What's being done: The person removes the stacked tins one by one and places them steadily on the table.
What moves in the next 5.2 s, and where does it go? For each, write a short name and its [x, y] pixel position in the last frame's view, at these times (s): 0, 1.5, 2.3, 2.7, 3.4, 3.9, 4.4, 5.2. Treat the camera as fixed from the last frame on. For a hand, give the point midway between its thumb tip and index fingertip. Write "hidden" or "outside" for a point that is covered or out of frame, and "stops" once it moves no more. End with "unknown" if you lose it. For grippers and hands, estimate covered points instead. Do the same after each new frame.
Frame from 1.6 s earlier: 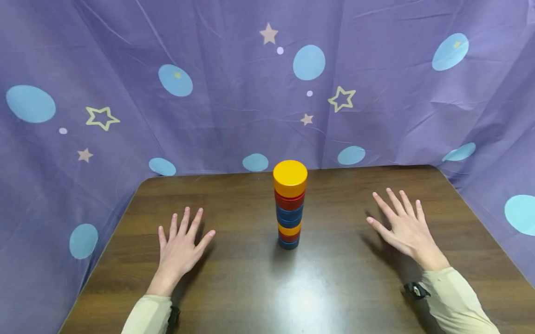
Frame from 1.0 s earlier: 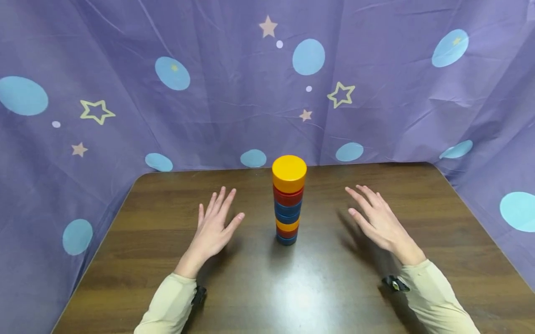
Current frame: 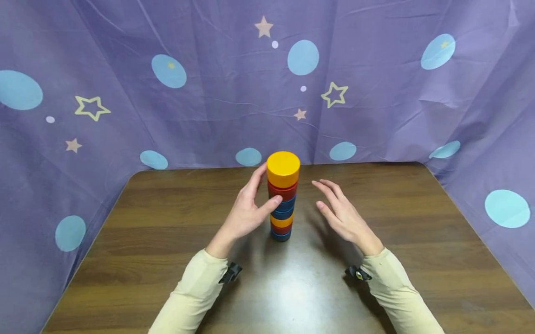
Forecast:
yellow round tin: [283, 168] [283, 168] [284, 167] [299, 164] [324, 176] [326, 184] [325, 188] [326, 196]
left hand: [270, 179] [283, 179] stops
right hand: [309, 193] [300, 167] [275, 163] [292, 161] [318, 172] [319, 182] [319, 187] [319, 195]

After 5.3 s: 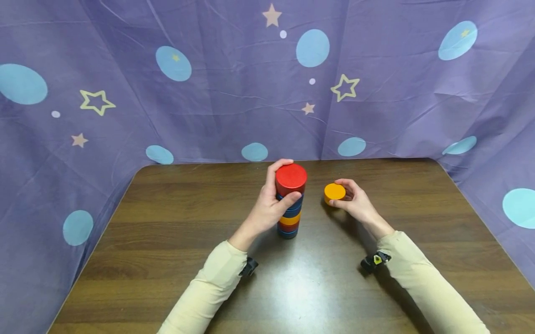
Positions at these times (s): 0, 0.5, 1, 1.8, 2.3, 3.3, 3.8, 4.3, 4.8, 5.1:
yellow round tin: [334, 194] [331, 188] [325, 187] [321, 185] stops
left hand: [289, 178] [289, 177] [288, 177] [288, 177] [289, 177] [290, 188] stops
right hand: [327, 192] [324, 187] [318, 184] [314, 182] [320, 177] [309, 176] [305, 175] [294, 175] [283, 177] [284, 177]

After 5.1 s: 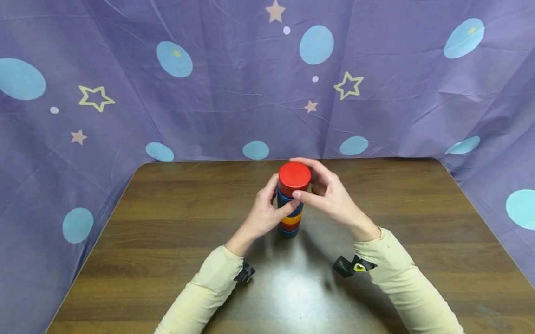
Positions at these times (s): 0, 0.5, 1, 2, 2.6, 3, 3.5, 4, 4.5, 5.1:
red round tin: [294, 178] [315, 172] [328, 172] [340, 188] [347, 189] [348, 187] [348, 186] [344, 186] stops
right hand: [287, 177] [308, 170] [321, 172] [333, 187] [340, 188] [341, 185] [341, 185] [338, 184] [339, 183] [348, 183]

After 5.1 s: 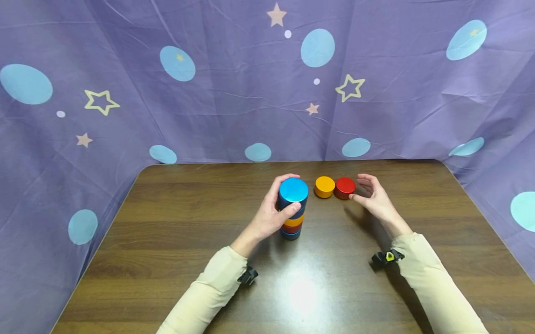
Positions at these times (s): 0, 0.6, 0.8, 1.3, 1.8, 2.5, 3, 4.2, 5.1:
blue round tin: [293, 193] [293, 193] [293, 193] [293, 193] [293, 193] [296, 192] [325, 184] [352, 187] [369, 184]
left hand: [294, 189] [295, 198] stops
right hand: [350, 185] [347, 185] [344, 185] [333, 188] [316, 189] [292, 190] [320, 183] [347, 185] [364, 183]

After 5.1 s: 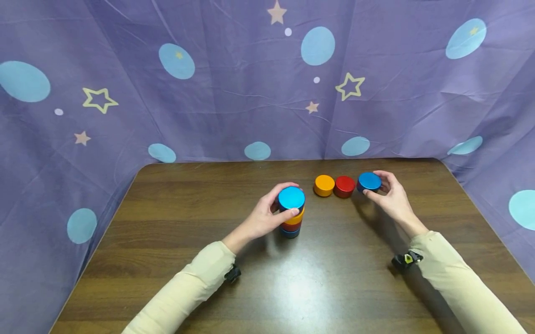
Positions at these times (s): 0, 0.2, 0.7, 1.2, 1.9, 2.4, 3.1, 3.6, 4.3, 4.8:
right hand: [363, 181] [364, 181] [363, 184] [361, 186] [364, 182] [358, 181] [334, 189] [315, 198] [296, 199] [286, 198]

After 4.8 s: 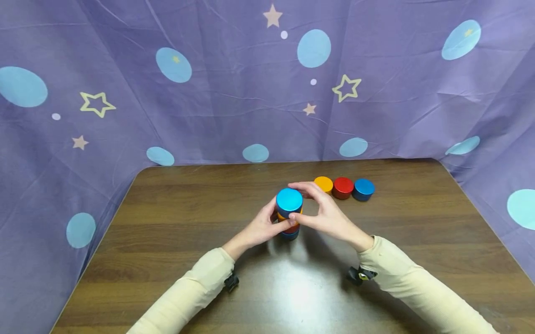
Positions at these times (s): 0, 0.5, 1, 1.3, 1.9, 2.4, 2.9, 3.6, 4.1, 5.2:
blue round tin: [289, 202] [292, 202] [301, 202] [308, 203] [321, 206] [330, 207] [346, 204] [367, 197] [381, 193] [386, 191]
right hand: [283, 200] [287, 201] [296, 202] [303, 203] [316, 205] [325, 206] [341, 203] [361, 196] [375, 191] [382, 190]

